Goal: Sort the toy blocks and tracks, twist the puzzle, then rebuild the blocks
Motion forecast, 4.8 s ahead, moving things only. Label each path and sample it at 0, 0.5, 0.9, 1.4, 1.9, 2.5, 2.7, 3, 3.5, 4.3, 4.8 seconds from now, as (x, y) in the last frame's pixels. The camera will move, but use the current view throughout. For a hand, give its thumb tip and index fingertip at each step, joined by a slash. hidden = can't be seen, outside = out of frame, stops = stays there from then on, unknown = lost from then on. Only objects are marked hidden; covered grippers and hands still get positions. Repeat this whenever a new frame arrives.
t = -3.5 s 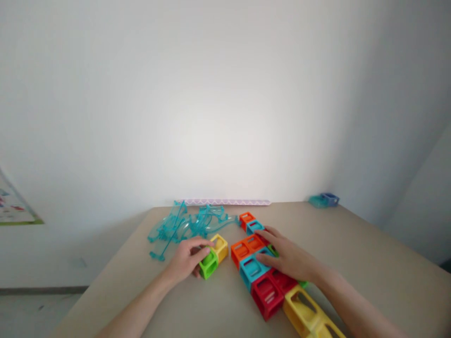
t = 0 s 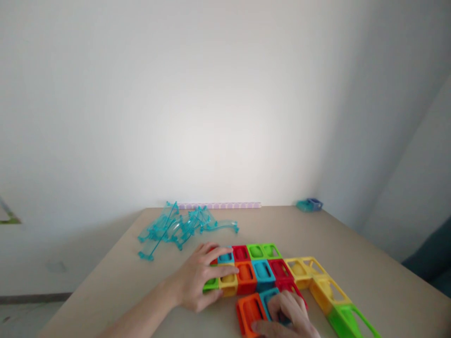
blue cube block: (225, 256) (223, 254) (223, 254) (223, 254) (219, 252) stops
red cube block: (241, 253) (237, 252) (237, 252) (237, 252) (234, 249) stops
green cube block: (256, 252) (252, 249) (252, 249) (252, 249) (248, 246) stops
green cube block: (271, 251) (266, 248) (266, 248) (266, 248) (261, 244) stops
green cube block: (211, 284) (209, 285) (207, 276) (207, 276) (205, 274) (201, 273) stops
yellow cube block: (228, 281) (227, 278) (225, 274) (225, 274) (222, 271) stops
orange cube block: (246, 275) (243, 272) (243, 272) (243, 272) (238, 266) stops
blue cube block: (264, 272) (260, 271) (260, 271) (260, 271) (255, 266) stops
red cube block: (280, 270) (277, 269) (277, 269) (277, 269) (271, 264) stops
green cube block: (352, 322) (346, 314) (346, 314) (334, 321) (323, 328) (291, 327) (272, 298) (264, 296) (257, 293) stops
yellow cube block: (329, 293) (321, 285) (321, 285) (314, 285) (310, 290) (306, 307) (296, 305) (289, 300) (279, 289) stops
yellow cube block: (313, 268) (307, 261) (307, 261) (304, 260) (308, 266) (316, 290) (322, 323) (308, 296) (301, 291) (313, 310) (282, 315)
yellow cube block: (297, 270) (291, 266) (291, 266) (291, 266) (290, 265) (292, 274) (309, 283) (297, 274) (286, 264) (330, 295) (300, 304)
left hand: (217, 296)/(240, 271) (217, 278)/(234, 267) (217, 303)/(226, 278) (222, 301)/(220, 280) (221, 295)/(218, 277) (220, 295)/(216, 277) (219, 294)/(216, 277) (218, 296)/(215, 278) (216, 294)/(213, 277) stops

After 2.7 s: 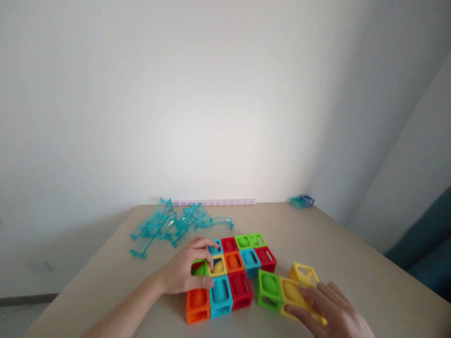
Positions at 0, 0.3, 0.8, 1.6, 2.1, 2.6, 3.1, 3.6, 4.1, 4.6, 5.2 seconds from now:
green cube block: (257, 240) (257, 240) (257, 240) (257, 240) (257, 240) (257, 240) (255, 243) (255, 245) (255, 246) (249, 245) (249, 245)
green cube block: (199, 269) (199, 269) (199, 269) (199, 269) (199, 269) (199, 269) (194, 268) (192, 266) (193, 266) (187, 269) (187, 269)
yellow cube block: (217, 266) (217, 266) (217, 266) (217, 266) (217, 266) (217, 266) (212, 264) (210, 265) (211, 264) (205, 265) (205, 265)
orange cube block: (234, 262) (234, 262) (234, 262) (234, 262) (234, 262) (234, 262) (229, 262) (229, 264) (229, 263) (222, 264) (222, 264)
blue cube block: (250, 260) (250, 260) (250, 260) (250, 260) (250, 260) (250, 260) (246, 260) (247, 263) (247, 262) (240, 265) (240, 265)
red cube block: (266, 258) (266, 258) (266, 258) (266, 258) (266, 258) (266, 258) (262, 259) (263, 263) (263, 264) (259, 273) (259, 273)
orange cube block: (198, 304) (198, 304) (198, 304) (198, 304) (198, 304) (198, 304) (190, 295) (187, 295) (187, 294) (179, 297) (179, 297)
blue cube block: (221, 296) (221, 296) (221, 296) (221, 296) (221, 296) (221, 296) (213, 288) (210, 290) (210, 290) (202, 292) (202, 292)
red cube block: (241, 289) (241, 289) (241, 289) (241, 289) (241, 289) (241, 289) (233, 285) (231, 288) (231, 288) (224, 290) (224, 290)
green cube block: (270, 290) (263, 288) (256, 285) (256, 285) (256, 285) (256, 285) (254, 286) (253, 290) (253, 290) (246, 292) (246, 292)
yellow cube block: (291, 297) (284, 292) (275, 282) (275, 282) (275, 282) (275, 282) (272, 283) (273, 289) (274, 289) (266, 291) (266, 291)
yellow cube block: (315, 313) (302, 287) (295, 283) (306, 301) (281, 306) (251, 312) (215, 319) (210, 319) (210, 318) (201, 320) (201, 320)
yellow cube block: (304, 275) (292, 267) (282, 258) (322, 286) (297, 294) (270, 304) (239, 315) (235, 316) (235, 316) (227, 317) (227, 317)
left hand: (216, 289)/(212, 273) (215, 291)/(212, 273) (212, 289)/(209, 273) (213, 288)/(210, 273) (213, 287)/(210, 271) (212, 281)/(209, 270) (202, 246)/(204, 242) (202, 247)/(203, 245) stops
right hand: (293, 306)/(298, 299) (294, 303)/(286, 303) (298, 294)/(283, 260) (299, 296)/(308, 285) unknown

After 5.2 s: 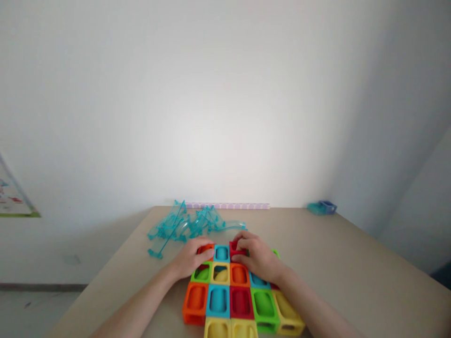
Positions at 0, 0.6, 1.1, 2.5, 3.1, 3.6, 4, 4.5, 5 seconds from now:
red cube block: (237, 250) (237, 245) (224, 252) (218, 245) stops
red cube block: (274, 284) (274, 284) hidden (271, 273) stops
left hand: (215, 250)/(218, 251) (219, 265)/(226, 257) (221, 263)/(225, 245) (213, 251)/(218, 239) stops
right hand: (234, 258)/(241, 259) (238, 249)/(237, 250) (236, 248)/(230, 237) (261, 269)/(278, 294) (262, 271)/(277, 292) (262, 271)/(278, 292) (262, 271)/(277, 293) (262, 271)/(278, 293) (269, 270)/(285, 291)

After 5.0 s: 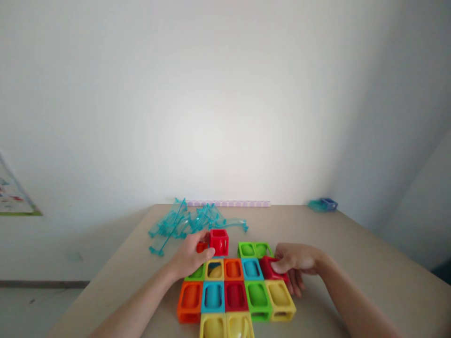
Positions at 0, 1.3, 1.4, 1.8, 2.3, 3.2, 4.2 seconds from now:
red cube block: (219, 242) (221, 244) (220, 245) (223, 261) (223, 265) (225, 264) (219, 259)
red cube block: (273, 269) (249, 235) (245, 245) (237, 250) (230, 244) (229, 244) (222, 238)
left hand: (214, 249)/(219, 237) (216, 255)/(220, 237) (215, 257)/(221, 236) (219, 269)/(226, 241) (221, 255)/(224, 250) (222, 262)/(226, 247) (219, 252)/(220, 238)
right hand: (270, 267)/(286, 288) (252, 235)/(251, 242) (249, 240)/(245, 245) (241, 245)/(242, 256) (239, 251)/(238, 257) (233, 257)/(240, 262) (233, 253)/(229, 251)

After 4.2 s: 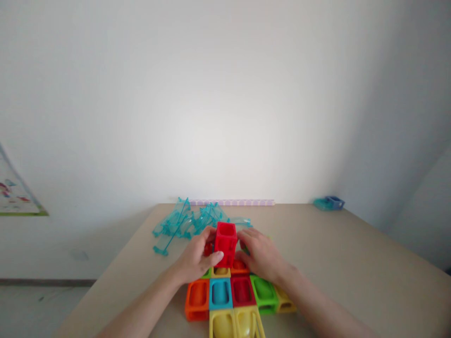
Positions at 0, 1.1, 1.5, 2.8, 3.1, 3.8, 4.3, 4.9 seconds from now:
red cube block: (224, 259) (216, 264) (217, 264) (206, 282) stops
orange cube block: (240, 267) (236, 244) stops
red cube block: (226, 238) (220, 239) (221, 239) (223, 257) stops
red cube block: (243, 290) (241, 286) (244, 297) hidden hidden hidden (242, 279) (243, 238)
yellow cube block: (249, 322) (249, 322) (249, 322) (249, 322) (249, 322) (249, 322) (256, 316) (259, 323)
left hand: (224, 252)/(225, 238) (215, 247)/(225, 239) (216, 248)/(224, 240) (213, 265)/(231, 252) (213, 264)/(229, 253) (213, 267)/(229, 256) (214, 264)/(226, 261) (215, 264)/(227, 256)
right hand: (238, 252)/(234, 250) (237, 309)/(242, 290) (237, 315)/(247, 289) unknown

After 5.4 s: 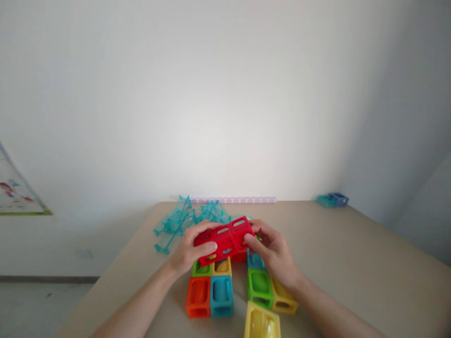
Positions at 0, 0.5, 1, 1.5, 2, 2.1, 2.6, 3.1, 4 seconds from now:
red cube block: (206, 248) (204, 240) (206, 243) (205, 243) (212, 246) (213, 243) (206, 240) stops
red cube block: (242, 233) (244, 233) (244, 230) (244, 232) (251, 235) (253, 235) (251, 241) (251, 239) (247, 235)
left hand: (217, 245)/(223, 229) (216, 245)/(217, 220) (222, 255)/(220, 225) (221, 253)/(218, 222) (209, 235)/(221, 223) (210, 235)/(221, 222) (206, 226)/(217, 226) (222, 261)/(218, 228) (220, 253)/(214, 229)
right hand: (248, 235)/(248, 240) (247, 234)/(252, 245) (249, 238)/(254, 245) (249, 241)/(253, 247) (243, 241)/(251, 232) (245, 238)/(255, 224) (241, 255)/(248, 230) (242, 252)/(247, 228) (244, 249)/(244, 226)

